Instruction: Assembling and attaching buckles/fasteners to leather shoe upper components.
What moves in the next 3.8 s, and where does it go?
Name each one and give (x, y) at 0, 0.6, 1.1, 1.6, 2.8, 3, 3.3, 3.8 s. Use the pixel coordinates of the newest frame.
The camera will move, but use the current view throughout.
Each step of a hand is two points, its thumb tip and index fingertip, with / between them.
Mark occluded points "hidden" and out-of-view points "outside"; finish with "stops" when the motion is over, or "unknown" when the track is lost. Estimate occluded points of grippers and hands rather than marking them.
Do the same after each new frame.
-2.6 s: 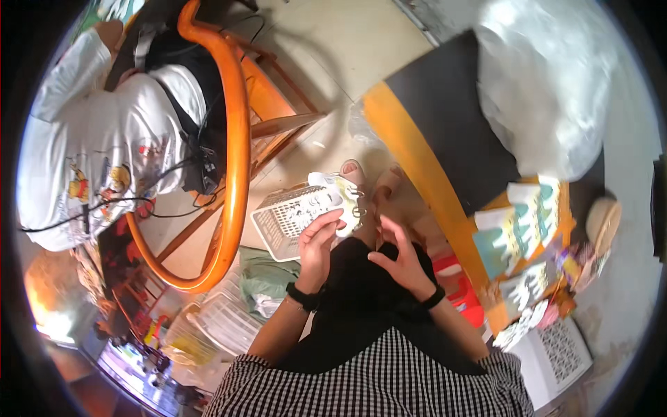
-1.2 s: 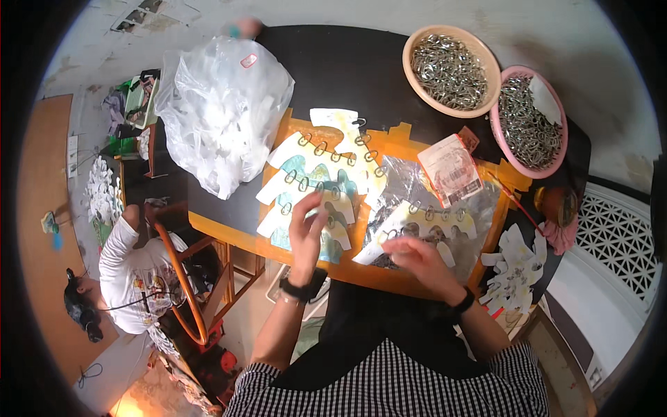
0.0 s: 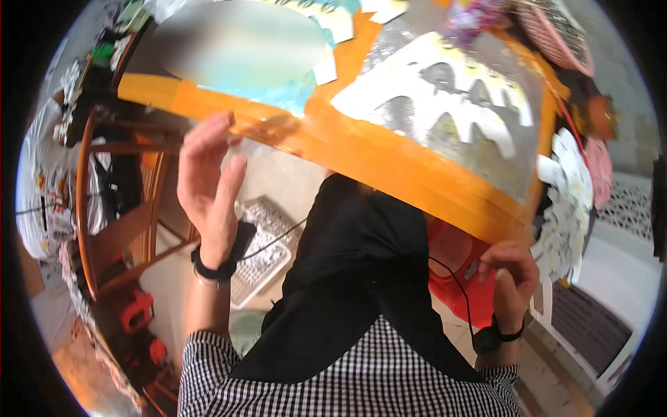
white scalloped leather shoe piece with metal rings: (427, 106) (425, 121) (422, 148) (420, 161) (416, 174) (399, 177) (430, 178) (437, 164)
left hand: (236, 156)/(220, 121) (340, 105)/(342, 76) (338, 140)/(345, 113) (354, 147)/(346, 120) (415, 165)/(398, 159) (404, 177)/(406, 167) (419, 178)/(410, 154) (425, 121)/(418, 143)
right hand: (499, 273)/(496, 255) (499, 150)/(500, 132) (485, 184)/(488, 166) (486, 193)/(489, 179) (422, 169)/(439, 163) (414, 187)/(428, 174) (431, 178)/(442, 168) (440, 150)/(442, 142)

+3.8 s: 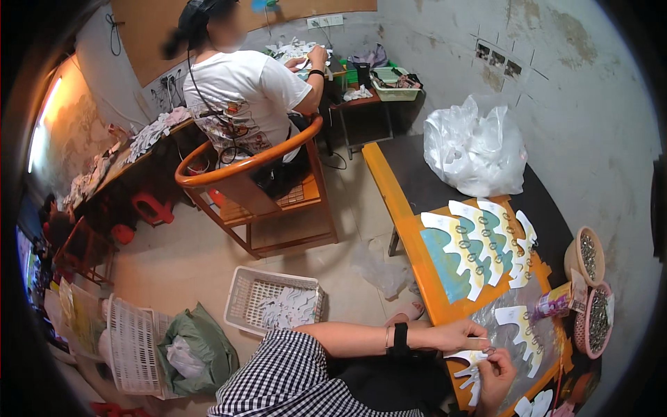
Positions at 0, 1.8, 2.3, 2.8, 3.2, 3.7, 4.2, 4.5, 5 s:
white scalloped leather shoe piece with metal rings: (471, 370) (477, 361) (475, 368) (477, 363) (479, 350) (473, 360) (477, 361) (475, 360) (487, 351)
left hand: (489, 345)/(476, 354) (486, 363)/(482, 354) (483, 364)/(480, 354) (488, 353)/(480, 343) (489, 351)/(483, 339) (481, 341)/(479, 335) (481, 340)/(473, 343) (482, 337)/(475, 339) (474, 301)/(473, 282)

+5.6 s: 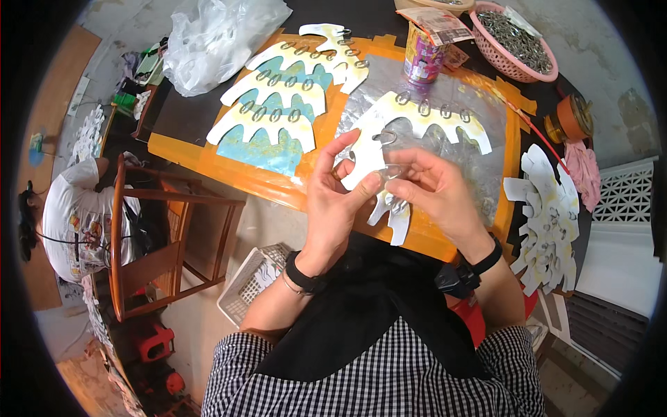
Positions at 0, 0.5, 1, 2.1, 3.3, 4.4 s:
left hand: (381, 178)/(354, 137) (374, 183)/(385, 171) (383, 187)/(377, 153) (381, 190)/(369, 162) (379, 184)/(368, 151) (386, 208)/(370, 154)
right hand: (392, 178)/(382, 159) (393, 192)/(396, 168) (423, 175)/(425, 158) (393, 190)/(399, 185) (390, 179)/(389, 163) (406, 194)/(400, 182)

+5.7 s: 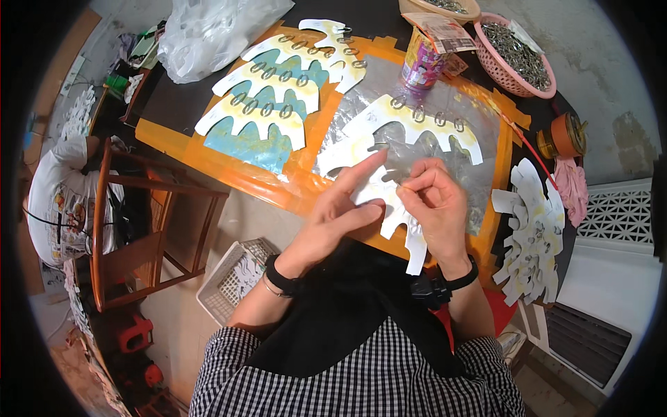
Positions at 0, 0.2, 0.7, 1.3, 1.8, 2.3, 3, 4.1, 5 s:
white scalloped leather shoe piece with metal rings: (382, 198) (387, 202) (382, 202) (392, 196) (387, 204) (386, 197) (385, 199) (381, 189) (369, 203)
left hand: (385, 214)/(385, 161) (366, 219)/(366, 195) (326, 174)/(324, 133) (399, 214)/(376, 189) (388, 210)/(374, 160) (398, 216)/(366, 147) (395, 213)/(396, 179) (390, 190)/(382, 151) (369, 191)/(354, 143)
right hand: (395, 197)/(402, 192) (397, 194)/(406, 189) (396, 209)/(403, 205) (398, 202)/(410, 197) (406, 204)/(419, 174) (407, 203)/(411, 190) (402, 205)/(407, 201) (424, 198)/(416, 176) (389, 218)/(390, 217)

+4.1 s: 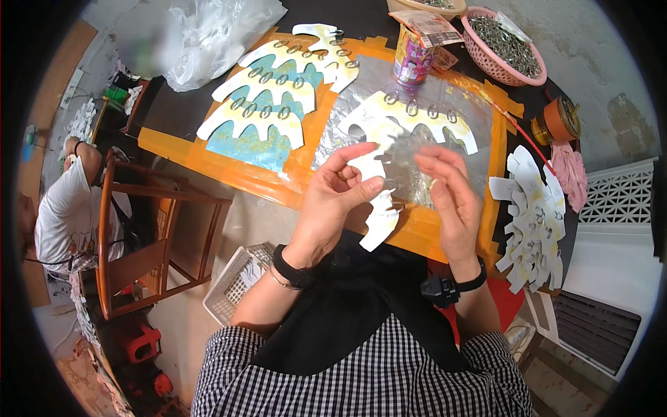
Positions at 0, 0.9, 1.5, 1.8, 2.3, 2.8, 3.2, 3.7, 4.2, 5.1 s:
white scalloped leather shoe piece with metal rings: (376, 186) (366, 199) (488, 179) (537, 210) stops
white scalloped leather shoe piece with metal rings: (335, 51) (335, 51) (335, 51) (330, 58) (317, 62) (317, 43) (364, 173) (377, 197) (358, 209) (351, 204)
left hand: (384, 184)/(375, 148) (363, 187)/(347, 142) (399, 212)/(413, 167) (322, 46)/(320, 26) (313, 31)/(308, 31) (302, 37)/(308, 31) (328, 189)/(344, 153) (358, 173)/(363, 184) (347, 184)/(357, 187) (329, 182)/(343, 182)
right hand: (417, 190)/(409, 170) (386, 213)/(387, 211) (526, 207)/(526, 191) (547, 239)/(549, 229) (549, 239)/(555, 227) (521, 214)/(521, 193) (373, 166)/(367, 155) (382, 191)/(383, 174) (375, 204)/(364, 197) (368, 210)/(358, 200)

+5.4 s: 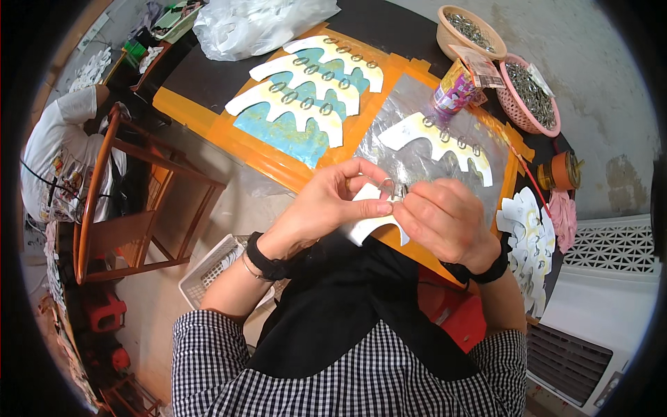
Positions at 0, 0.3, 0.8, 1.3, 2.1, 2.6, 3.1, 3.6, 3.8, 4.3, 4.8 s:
white scalloped leather shoe piece with metal rings: (381, 214) (383, 217) (397, 214) (395, 222) (412, 197) (411, 196) (403, 199) (397, 194) (395, 196) (394, 204) (410, 207)
left hand: (388, 207)/(390, 185) (385, 221)/(387, 185) (390, 216)/(384, 176) (380, 220)/(375, 169) (388, 196)/(383, 178) (401, 206)/(388, 188) (395, 199)/(381, 184) (388, 197)/(373, 182) (390, 201)/(375, 188) (394, 208)/(386, 198) (411, 213)/(405, 194)
right hand: (406, 218)/(404, 213) (408, 224)/(408, 217) (414, 213)/(424, 169) (403, 205)/(395, 197) (409, 185)/(407, 188) (407, 188)/(409, 193) (410, 191)/(414, 187) (408, 203)/(412, 189) (406, 202)/(410, 188) (407, 209)/(411, 203) (426, 208)/(434, 203)

